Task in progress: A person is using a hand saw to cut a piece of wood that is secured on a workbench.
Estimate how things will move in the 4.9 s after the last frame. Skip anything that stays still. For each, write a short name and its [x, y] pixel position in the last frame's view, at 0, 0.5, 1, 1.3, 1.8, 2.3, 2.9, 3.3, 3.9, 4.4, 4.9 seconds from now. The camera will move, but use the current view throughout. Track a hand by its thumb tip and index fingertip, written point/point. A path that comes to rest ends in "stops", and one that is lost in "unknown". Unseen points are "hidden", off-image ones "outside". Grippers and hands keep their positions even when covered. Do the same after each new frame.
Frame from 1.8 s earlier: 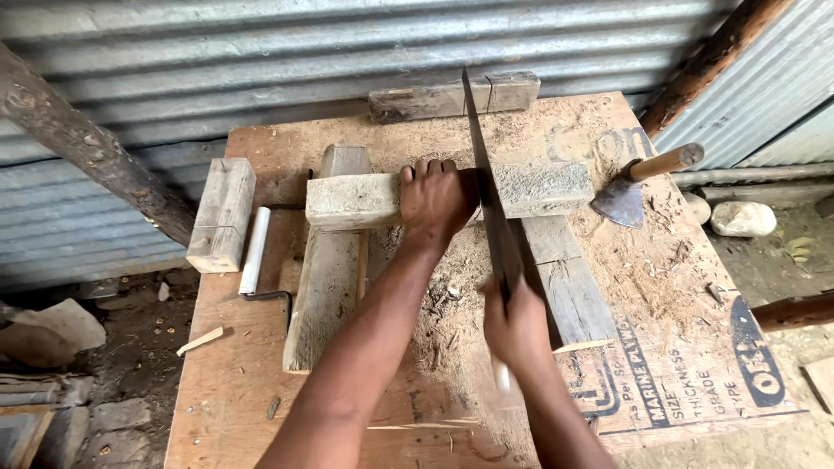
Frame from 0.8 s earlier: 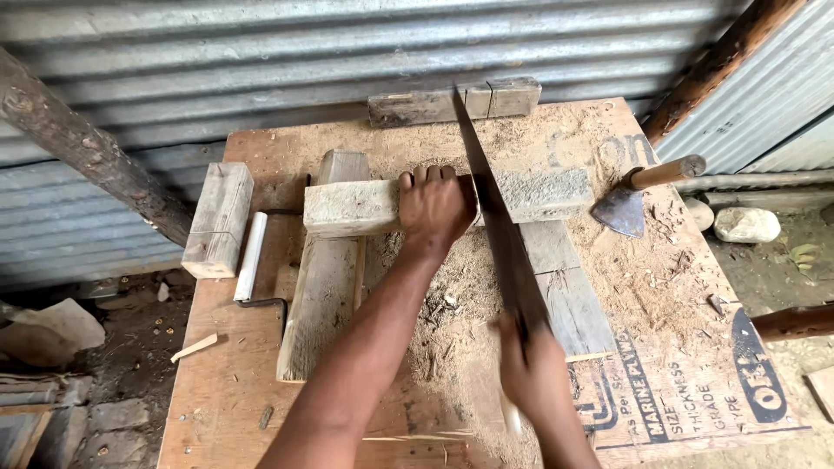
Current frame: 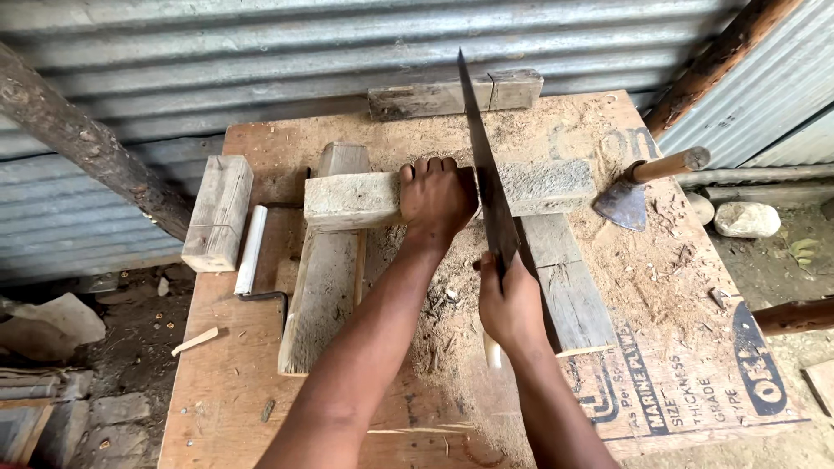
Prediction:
hand saw: [494, 208] [498, 218] [500, 214] [507, 268] [514, 276] [510, 265] [508, 236] [515, 265] [507, 236] [514, 254] [522, 273]
right hand: [482, 259]/[478, 261] [487, 271]/[474, 279] [496, 268]/[481, 281] [510, 349]/[494, 355] [516, 357]/[499, 362] [508, 344]/[494, 356] [507, 294]/[497, 310] [512, 337]/[499, 348] [500, 301]/[488, 311] [519, 330]/[506, 339] [532, 348]/[511, 362]

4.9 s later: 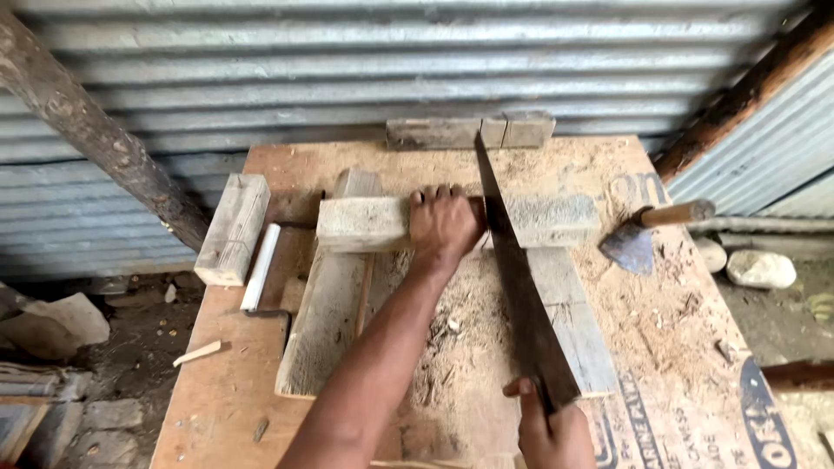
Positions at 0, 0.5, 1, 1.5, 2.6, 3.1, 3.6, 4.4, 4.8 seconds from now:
hand saw: [524, 306] [515, 291] [512, 302] [507, 284] [512, 296] [510, 287] [507, 281] [521, 300] [505, 269]
right hand: [530, 384]/[508, 397] [508, 373]/[490, 378] [514, 389]/[498, 398] [505, 367]/[497, 372] [514, 389]/[501, 397] [510, 376]/[499, 389] [502, 362]/[496, 377] [521, 387]/[508, 380] [498, 337]/[491, 336]

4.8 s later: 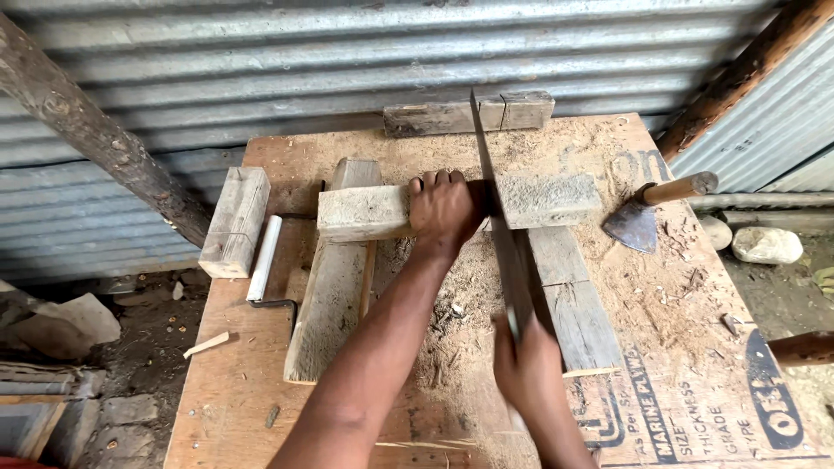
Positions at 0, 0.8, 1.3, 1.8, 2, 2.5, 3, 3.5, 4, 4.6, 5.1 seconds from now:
hand saw: [507, 254] [514, 286] [505, 265] [529, 276] [523, 258] [506, 237] [512, 268] [506, 247] [505, 239] [508, 256] [532, 306]
long wooden beam: [459, 207] [461, 207] [460, 208] [467, 222] [462, 215] [457, 202] [457, 202] [455, 201] [456, 201] [456, 201] [460, 213]
left hand: [460, 201]/[456, 204] [463, 189]/[455, 189] [458, 192]/[454, 190] [505, 196]/[475, 220] [468, 186]/[467, 201] [456, 184]/[459, 184] [479, 182]/[457, 178] [473, 179]/[457, 174] [472, 180]/[458, 179] [472, 181]/[456, 179] [469, 203]/[465, 187]
right hand: [502, 321]/[496, 320] [512, 370]/[501, 368] [504, 346]/[498, 340] [531, 371]/[513, 369] [518, 339]/[501, 345] [500, 290]/[496, 303] [515, 347]/[507, 376] [505, 310]/[500, 336] [503, 301]/[505, 324] [508, 322]/[504, 351] [539, 402]/[532, 423]

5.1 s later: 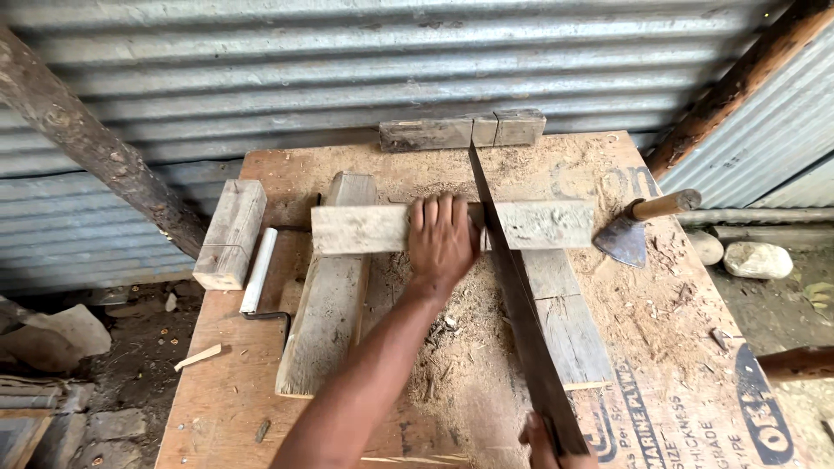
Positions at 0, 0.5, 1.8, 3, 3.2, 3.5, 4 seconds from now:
hand saw: [524, 319] [534, 323] [512, 242] [482, 201] [492, 202] [501, 217] [510, 238]
long wooden beam: [452, 227] [451, 228] [450, 221] [454, 239] [452, 245] [456, 249] [455, 253]
left hand: [461, 217]/[458, 200] [475, 218]/[462, 202] [466, 204]/[457, 203] [474, 247]/[464, 216] [479, 258]/[464, 228] [480, 263]/[464, 233] [484, 276]/[466, 245]
right hand: [530, 416]/[523, 437] [557, 417]/[534, 448] [517, 299]/[509, 302] [499, 282]/[478, 281] [502, 282]/[479, 282] [503, 295]/[481, 296] [507, 321]/[487, 319]

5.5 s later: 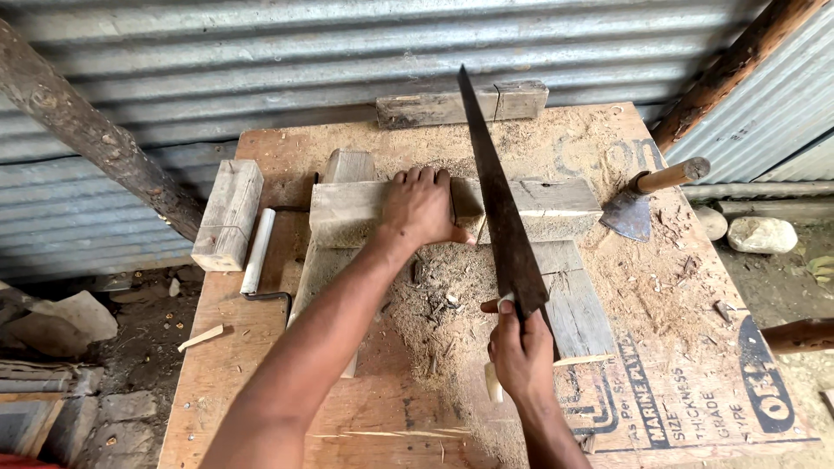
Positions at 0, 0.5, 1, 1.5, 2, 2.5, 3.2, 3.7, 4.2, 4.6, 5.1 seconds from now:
hand saw: [503, 221] [495, 211] [506, 260] [507, 275] [504, 252] [500, 224] [501, 253] [499, 228] [494, 213] [497, 208] [497, 221]
long wooden beam: [455, 211] [455, 202] [457, 203] [455, 202] [459, 202] [456, 203] [456, 196] stops
left hand: [476, 249]/[441, 173] [466, 200]/[446, 177] [467, 185]/[444, 179] [467, 183]/[446, 180] [468, 185]/[446, 179] [457, 191]/[445, 183] [461, 179]/[445, 174] [460, 177]/[443, 171] [459, 178]/[444, 172] [465, 170]/[445, 168] [463, 176]/[446, 170]
right hand: [507, 305]/[487, 314] [484, 270]/[476, 276] [506, 323]/[496, 360] [507, 352]/[500, 387] [502, 323]/[496, 366] [486, 294]/[480, 323] [485, 327]/[487, 347] [479, 304]/[485, 328] [472, 287]/[477, 307] [487, 274]/[486, 291] [479, 296]/[484, 316]

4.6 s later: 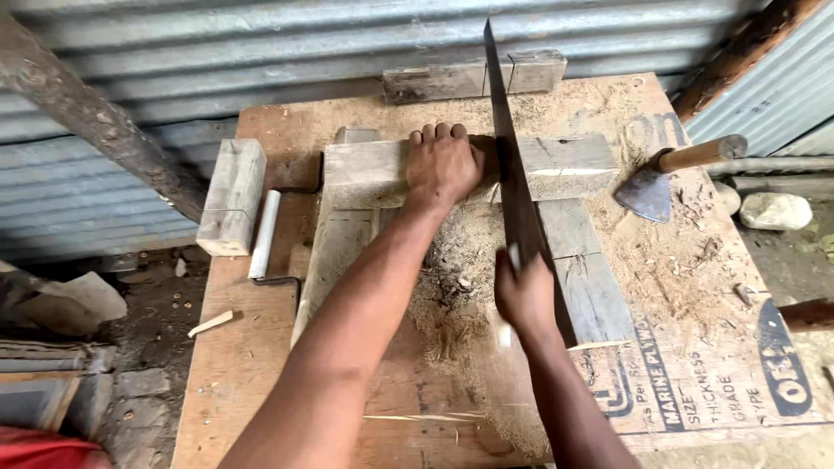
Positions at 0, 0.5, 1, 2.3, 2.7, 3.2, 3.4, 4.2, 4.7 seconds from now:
hand saw: [512, 186] [512, 200] [518, 217] [511, 201] [511, 180] [510, 182] [516, 235] [512, 193] [515, 208]
right hand: [501, 255]/[500, 272] [493, 278]/[497, 298] [500, 293]/[503, 316] [491, 285]/[492, 304] [487, 253]/[490, 268] [500, 255]/[504, 252] [506, 309]/[502, 330] [490, 266]/[496, 278] [508, 275]/[503, 302]

